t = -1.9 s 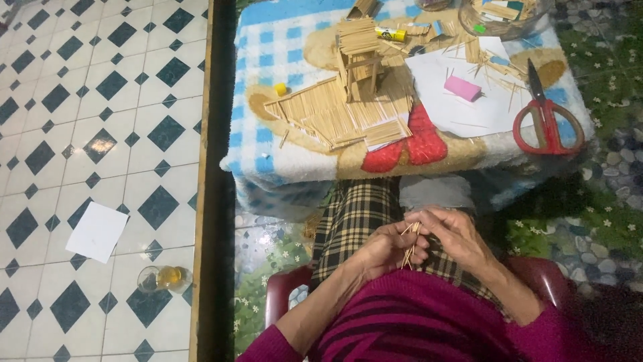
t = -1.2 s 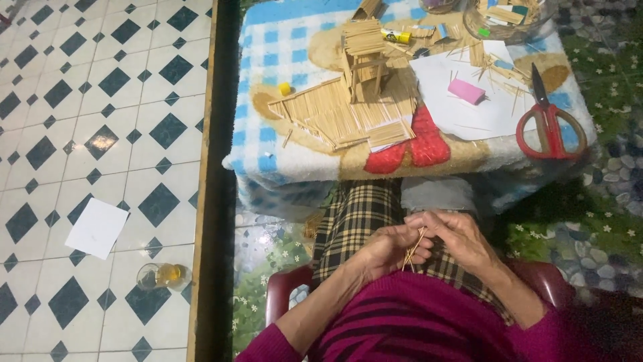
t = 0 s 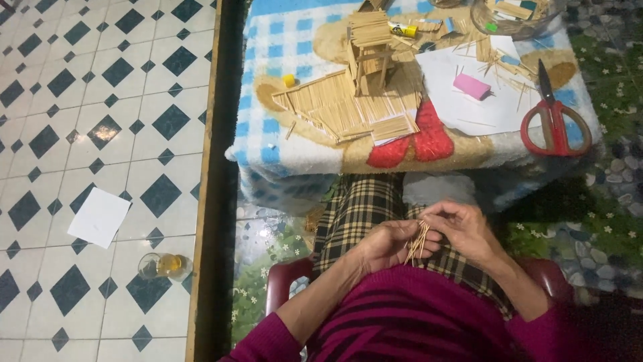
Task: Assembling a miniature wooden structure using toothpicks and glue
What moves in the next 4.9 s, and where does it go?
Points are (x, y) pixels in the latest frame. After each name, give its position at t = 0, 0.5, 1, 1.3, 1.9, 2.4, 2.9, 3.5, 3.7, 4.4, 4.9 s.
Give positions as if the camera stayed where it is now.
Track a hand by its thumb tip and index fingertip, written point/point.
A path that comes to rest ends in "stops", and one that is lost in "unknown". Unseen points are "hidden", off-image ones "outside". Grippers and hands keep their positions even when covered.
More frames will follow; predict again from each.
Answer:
small bunch of toothpicks: (417, 242) (414, 244) (416, 245) (411, 248) (407, 245) (410, 244) (412, 244) (407, 236) (406, 232) (411, 229) (402, 233)
a few loose toothpicks: hidden hidden hidden (418, 226) (432, 215) (474, 142) (518, 65) (511, 69) (505, 71) stops
left hand: (419, 224)/(435, 228) (420, 230)/(430, 232) (420, 226)/(433, 234) (422, 231)/(435, 231) (420, 228)/(430, 226) (420, 233)/(429, 235) (419, 242)/(431, 233) (412, 224)/(424, 219) (413, 227)/(426, 214) (416, 232)/(425, 211) (409, 222)/(421, 212)
right hand: (425, 218)/(420, 213) (423, 229)/(416, 212) (429, 220)/(426, 216) (433, 217)/(430, 214) (446, 201)/(445, 203) (543, 95)/(546, 98) (536, 57)/(526, 56) (530, 54)/(531, 54) (533, 65)/(527, 61) (430, 220)/(421, 213) (432, 219)/(424, 219)

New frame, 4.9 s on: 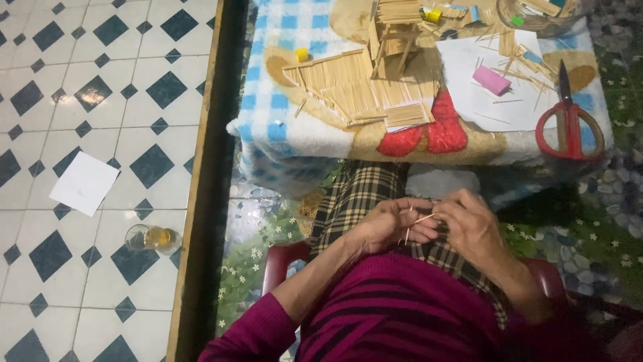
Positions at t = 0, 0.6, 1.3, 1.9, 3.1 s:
small bunch of toothpicks: (409, 225) (406, 212) (406, 207) (419, 205) (404, 179)
left hand: (417, 214)/(430, 206) (409, 207)/(422, 188) (412, 206)/(417, 189) (419, 205)/(423, 209) (414, 191)/(408, 198)
right hand: (443, 213)/(434, 213) (439, 216)/(435, 218) (406, 223)/(403, 233) (416, 217)/(412, 230) (478, 163)/(473, 160)

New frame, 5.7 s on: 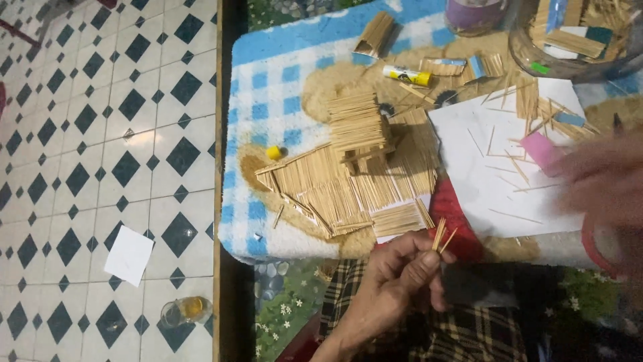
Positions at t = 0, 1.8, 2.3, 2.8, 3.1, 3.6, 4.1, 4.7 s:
small bunch of toothpicks: (439, 242) (398, 290) (398, 289) (397, 287) stops
left hand: (436, 257)/(448, 263) (400, 295)/(401, 304) (398, 293)/(400, 304) stops

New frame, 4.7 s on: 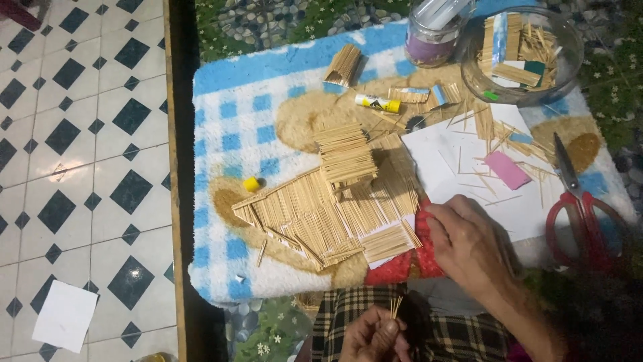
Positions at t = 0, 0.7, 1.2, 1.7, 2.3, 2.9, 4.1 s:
small bunch of toothpicks: (395, 311) (396, 311) (402, 327) (392, 329) (388, 326) (389, 328) (386, 331)
left hand: (398, 316)/(402, 326) (399, 321)/(404, 327) (402, 324)/(403, 340) (389, 326)/(384, 314) (387, 321)/(390, 321) (385, 320)/(390, 316) (383, 321)/(384, 314)
right hand: (433, 225)/(425, 210) (420, 257)/(418, 240) (421, 336)/(421, 334) (405, 332)/(402, 352) (402, 337)/(405, 345) (406, 339)/(411, 354) (437, 316)/(434, 320)

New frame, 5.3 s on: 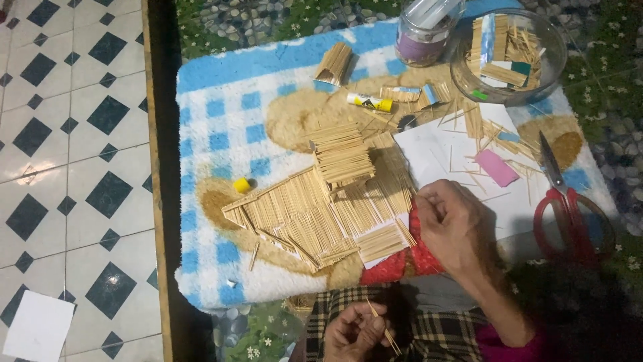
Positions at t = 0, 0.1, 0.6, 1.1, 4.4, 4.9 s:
small bunch of toothpicks: (384, 328) (384, 328) (384, 328) (386, 329) hidden (395, 320)
single toothpick: (411, 187) (411, 187) (410, 190) (411, 192) (418, 172) (438, 197)
right hand: (424, 203)/(423, 202) (422, 202)/(422, 201) (424, 205)/(420, 203) (421, 205)/(418, 206) (427, 170)/(425, 172) (453, 188)/(450, 197)

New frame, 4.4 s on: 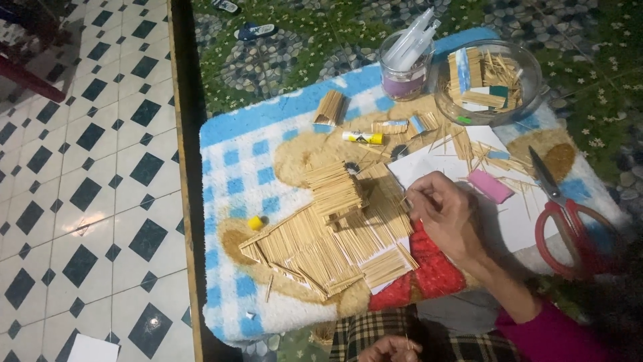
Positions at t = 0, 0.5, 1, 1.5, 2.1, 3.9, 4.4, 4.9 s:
small bunch of toothpicks: hidden (409, 345) (409, 347) (411, 347) (409, 348) (406, 354) (412, 356) (416, 358)
single toothpick: (404, 199) (424, 221) (416, 226) (423, 218) (405, 208) (415, 350) hidden hidden
right hand: (411, 197)/(410, 199) (436, 212)/(434, 220) (425, 219)/(427, 222) (432, 214)/(432, 218) (413, 208)/(412, 211) (415, 333)/(420, 338) unknown

